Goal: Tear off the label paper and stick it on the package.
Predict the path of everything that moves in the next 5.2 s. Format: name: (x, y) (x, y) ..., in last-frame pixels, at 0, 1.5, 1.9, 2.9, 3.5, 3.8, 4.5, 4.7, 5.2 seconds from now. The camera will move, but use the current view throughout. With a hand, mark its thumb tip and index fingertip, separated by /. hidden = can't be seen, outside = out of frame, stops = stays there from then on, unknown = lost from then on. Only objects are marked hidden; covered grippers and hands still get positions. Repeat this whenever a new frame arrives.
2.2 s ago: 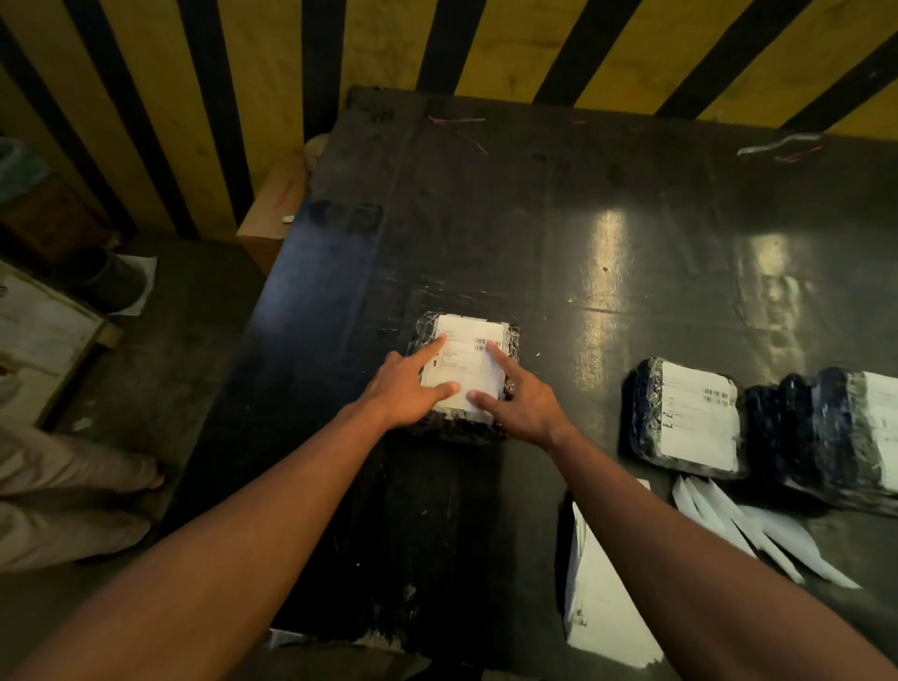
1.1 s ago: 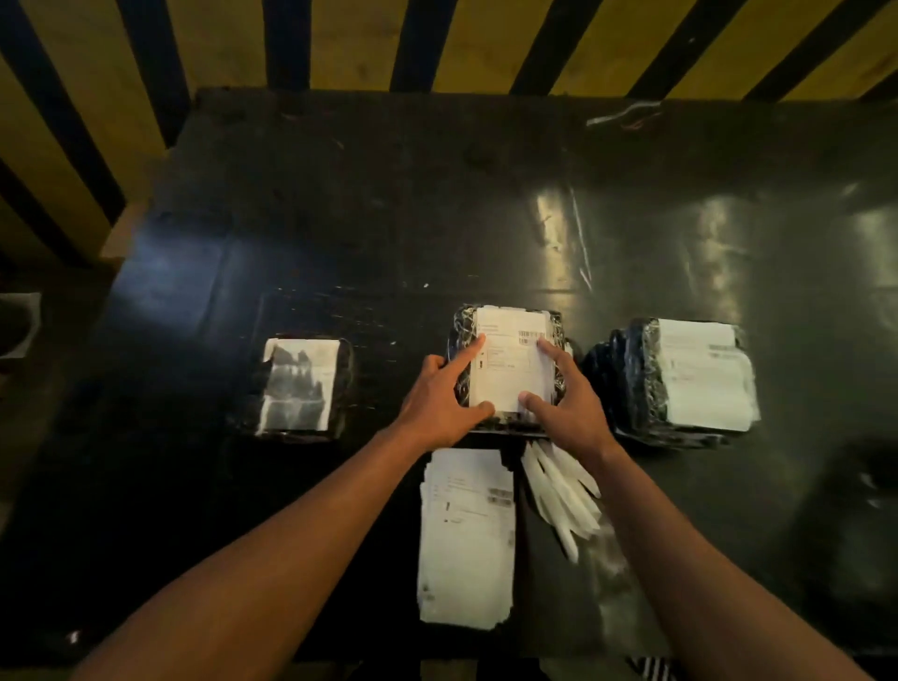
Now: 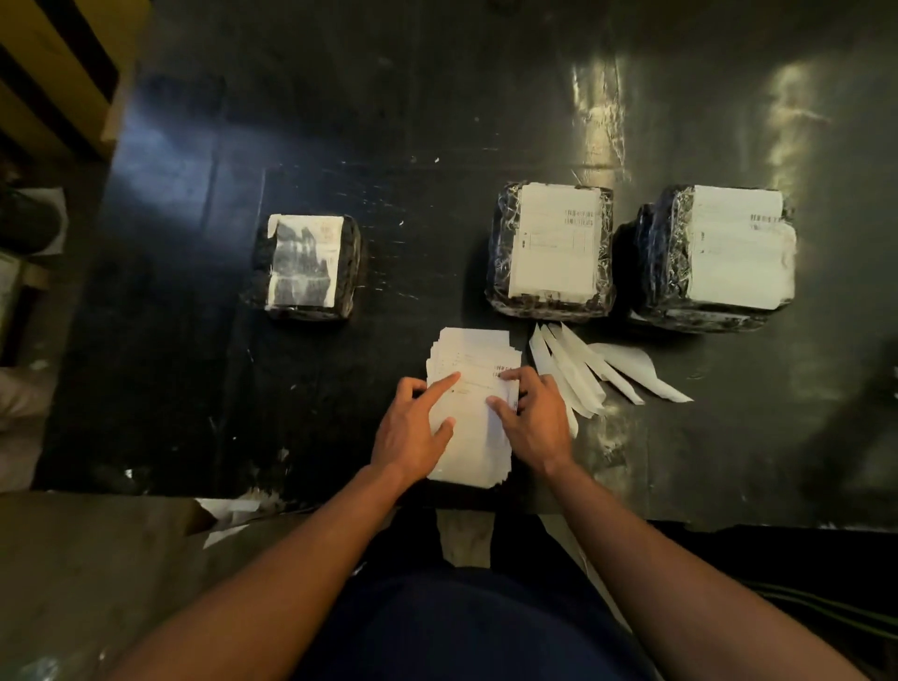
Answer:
white barcode shipping label: (473, 406) (472, 335) (466, 321) (464, 323) (509, 299) (546, 368) (521, 353) (499, 344) (477, 297)
white label backing paper: hidden hidden hidden hidden hidden hidden (547, 364) (508, 363) (538, 314)
left hand: (452, 417)/(449, 370) (459, 350)/(467, 289) (452, 343)/(461, 281) (447, 348)/(462, 287) (533, 338)/(522, 274) (531, 345)/(527, 288) (463, 295)/(477, 256) (460, 294)/(473, 261) (456, 311)/(435, 254)
right hand: (488, 395)/(503, 375) (564, 319)/(566, 279) (569, 280)/(568, 247) (563, 284)/(562, 246) (541, 302)/(557, 266) (527, 321)/(547, 285) (538, 306)/(533, 282) (518, 313)/(517, 279) (548, 313)/(573, 266)

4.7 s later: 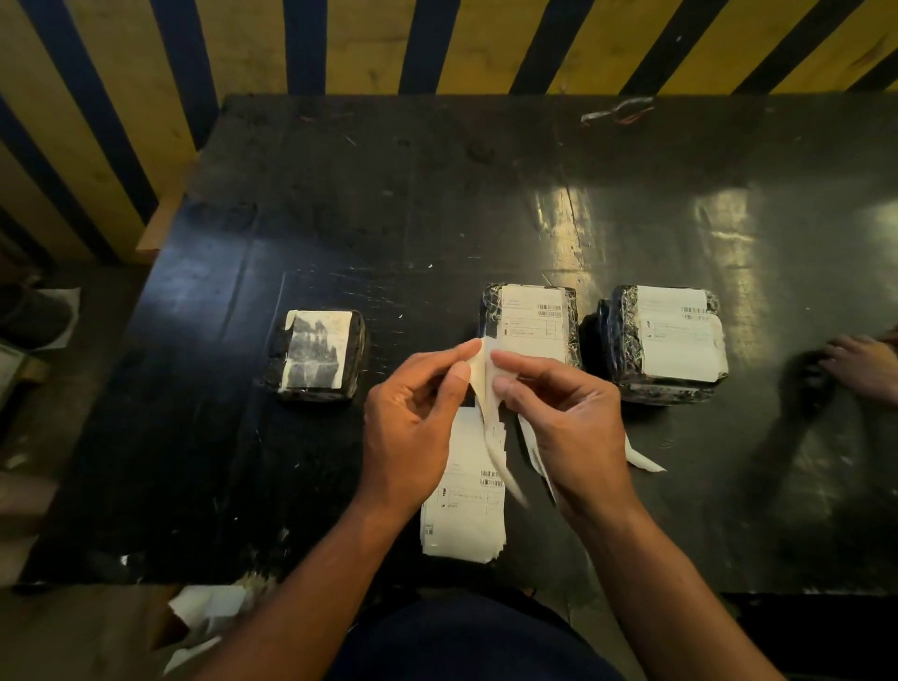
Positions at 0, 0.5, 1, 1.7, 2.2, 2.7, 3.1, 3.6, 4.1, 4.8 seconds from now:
white barcode shipping label: (490, 407) (471, 372) (429, 391) (454, 445) (460, 413) (469, 411) (448, 410) (373, 399) (309, 363) (313, 348)
white label backing paper: (498, 428) (521, 388) (586, 400) (557, 439) (562, 451) stops
left hand: (459, 368)/(468, 343) (455, 382)/(439, 339) (384, 390)/(370, 355) (439, 431)/(430, 387) (460, 415)/(449, 365) (432, 399)/(419, 359) (416, 418)/(413, 387) (346, 405)/(344, 373) (289, 367)/(291, 340) (298, 352)/(298, 327)
right hand: (503, 381)/(501, 355) (527, 383)/(543, 346) (628, 400)/(649, 370) (566, 466)/(563, 437) (467, 437)/(465, 400) (498, 398)/(509, 378) (490, 395)/(486, 384) (412, 396)/(408, 366) (340, 366)/(345, 341) (333, 348)/(340, 323)

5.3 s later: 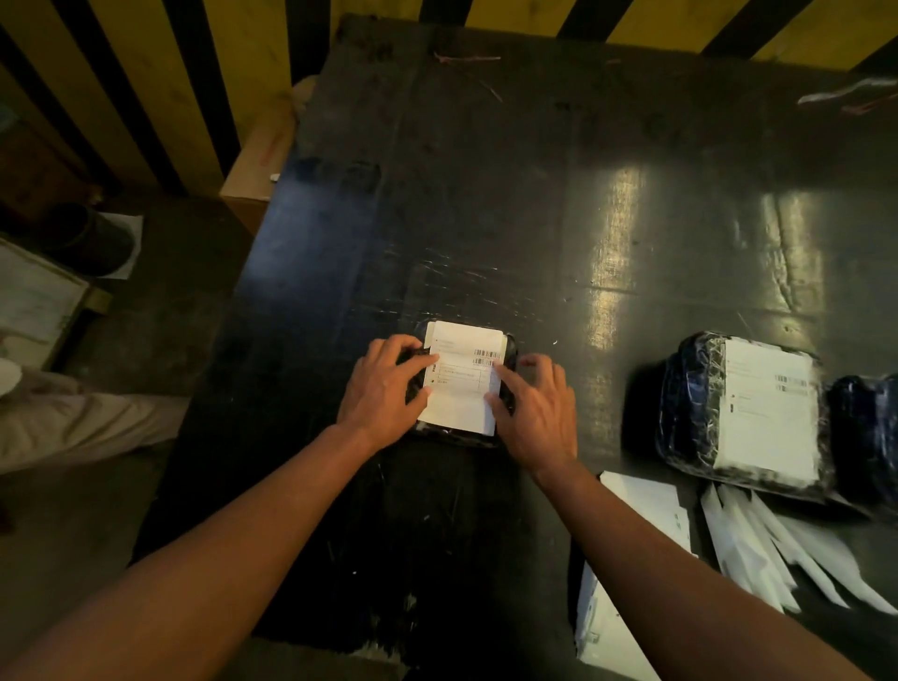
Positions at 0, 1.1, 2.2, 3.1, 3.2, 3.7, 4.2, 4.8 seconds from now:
left hand: (429, 390)/(432, 352) (445, 406)/(451, 358) (442, 414)/(448, 361) (446, 462)/(453, 398) (451, 448)/(459, 387) (467, 420)/(470, 365) (474, 395)/(477, 341) (441, 394)/(435, 334)
right hand: (489, 396)/(504, 364) (482, 396)/(478, 356) (486, 473)/(477, 421) (482, 471)/(475, 403) (483, 471)/(476, 402) (483, 470)/(476, 402) (480, 470)/(476, 403) (482, 427)/(491, 386)

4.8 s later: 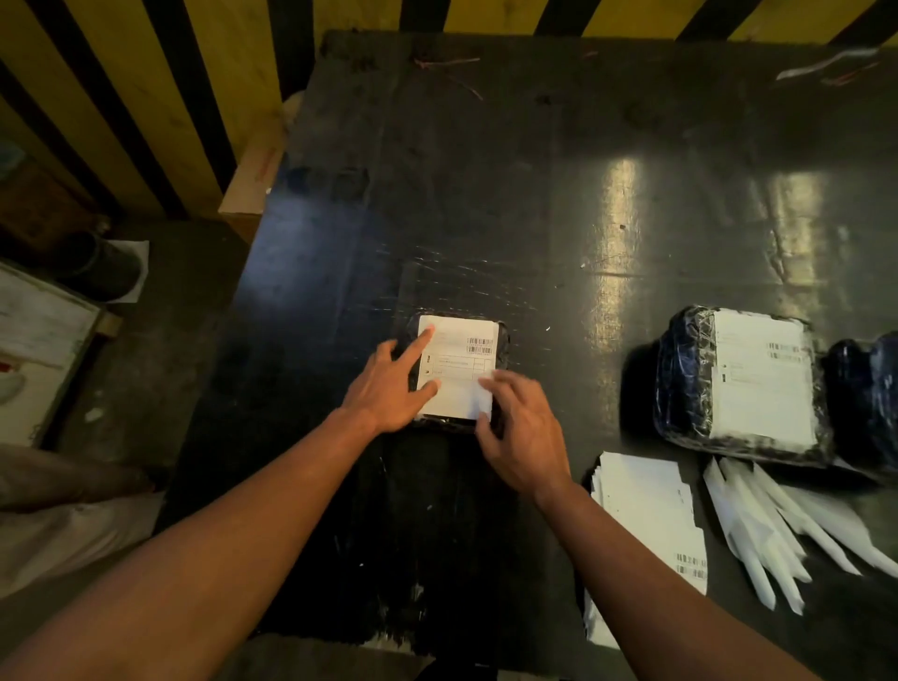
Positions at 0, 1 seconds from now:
small black wrapped package: (457, 369) (576, 380)
white barcode shipping label: (457, 368) (578, 379)
left hand: (436, 385)/(428, 327) (556, 409)/(539, 334)
right hand: (476, 413)/(484, 372) (595, 403)/(606, 345)

